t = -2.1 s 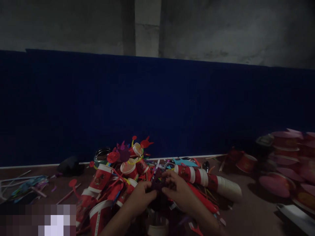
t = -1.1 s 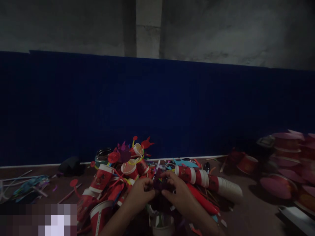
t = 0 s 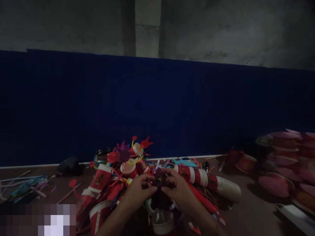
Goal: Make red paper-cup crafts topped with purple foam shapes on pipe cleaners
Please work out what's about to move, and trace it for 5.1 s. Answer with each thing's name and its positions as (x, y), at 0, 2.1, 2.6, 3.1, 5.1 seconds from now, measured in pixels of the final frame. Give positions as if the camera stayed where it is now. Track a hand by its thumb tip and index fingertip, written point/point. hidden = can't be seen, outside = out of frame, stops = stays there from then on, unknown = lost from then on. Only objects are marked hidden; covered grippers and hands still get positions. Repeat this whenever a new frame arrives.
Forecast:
red paper cup with purple foam shape: (162, 222) (159, 224) (158, 222) (159, 219) (166, 193)
left hand: (156, 189)/(156, 184) (147, 191)/(152, 180) (151, 187)/(151, 173) unknown

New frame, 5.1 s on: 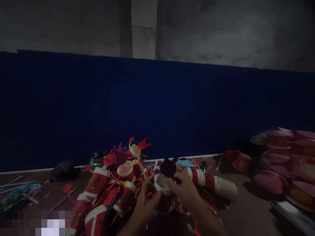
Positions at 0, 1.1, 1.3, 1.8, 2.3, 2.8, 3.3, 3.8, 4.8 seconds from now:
red paper cup with purple foam shape: (164, 195) (161, 199) (156, 194) (157, 196) (161, 203) (163, 206) (162, 208) (163, 212) (164, 214)
left hand: (162, 191)/(158, 180) (171, 203)/(158, 175) (162, 190)/(149, 173) (164, 194)/(149, 172) (148, 180)/(157, 174) (154, 181)/(154, 178) (156, 183)/(154, 184) (154, 183)/(154, 191) (151, 188)/(150, 176)

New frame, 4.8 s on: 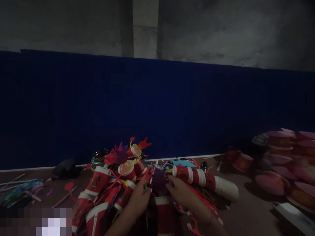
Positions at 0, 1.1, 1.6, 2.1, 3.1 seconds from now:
red paper cup with purple foam shape: (164, 212) (157, 215) (159, 216) (160, 218) (138, 224)
left hand: (151, 187)/(151, 175) (157, 197)/(159, 188) (162, 205)/(163, 206) (164, 212)/(165, 209) (131, 215)/(138, 214)
right hand: (167, 183)/(163, 182) (177, 185)/(176, 192) unknown

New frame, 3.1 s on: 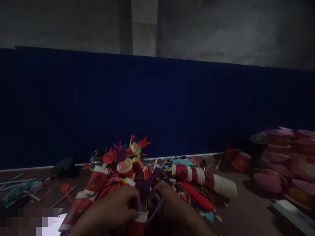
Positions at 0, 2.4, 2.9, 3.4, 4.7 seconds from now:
red paper cup with purple foam shape: (137, 222) (150, 196) (149, 192) stops
left hand: (130, 213)/(137, 212) (152, 211)/(155, 183) (146, 210)/(155, 197) unknown

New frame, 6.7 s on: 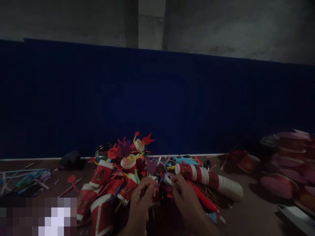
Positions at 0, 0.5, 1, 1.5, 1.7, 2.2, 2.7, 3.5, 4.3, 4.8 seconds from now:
thin clear tape roll: (168, 193) (169, 195) (175, 197) (171, 196) (170, 196) (170, 196) (172, 197) (177, 198) (174, 198) (173, 198)
left hand: (153, 185)/(155, 189) (161, 190)/(159, 189) (168, 203)/(156, 175) (168, 202)/(153, 173) (170, 205)/(155, 175) (168, 208)/(157, 178) (163, 200)/(155, 176) (162, 193)/(159, 201) (161, 192)/(161, 200) (161, 193)/(162, 201)
right hand: (173, 185)/(169, 186) (164, 187)/(164, 190) (170, 179)/(170, 184) (165, 197)/(161, 202) (166, 198)/(161, 203) (166, 201)/(161, 199) (165, 192)/(165, 195) (167, 189)/(167, 193) (165, 190)/(159, 196) (166, 192)/(160, 197)

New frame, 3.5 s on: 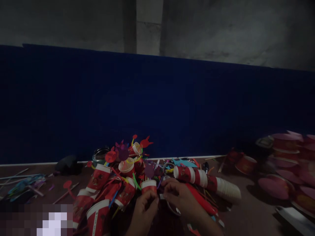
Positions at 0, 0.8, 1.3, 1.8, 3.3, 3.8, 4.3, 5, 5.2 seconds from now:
left hand: (160, 197)/(157, 206) (159, 196)/(160, 204) (159, 197)/(160, 205) (159, 196)/(161, 202) (156, 193)/(156, 199) (157, 193)/(155, 193) (152, 182)/(150, 175) (144, 174)/(134, 161) unknown
right hand: (165, 193)/(165, 197) (163, 194)/(158, 200) (164, 196)/(158, 202) (162, 194)/(157, 200) (172, 189)/(172, 197) (166, 194)/(162, 196) (167, 182)/(170, 185) (157, 180)/(160, 169) (160, 177)/(164, 166)

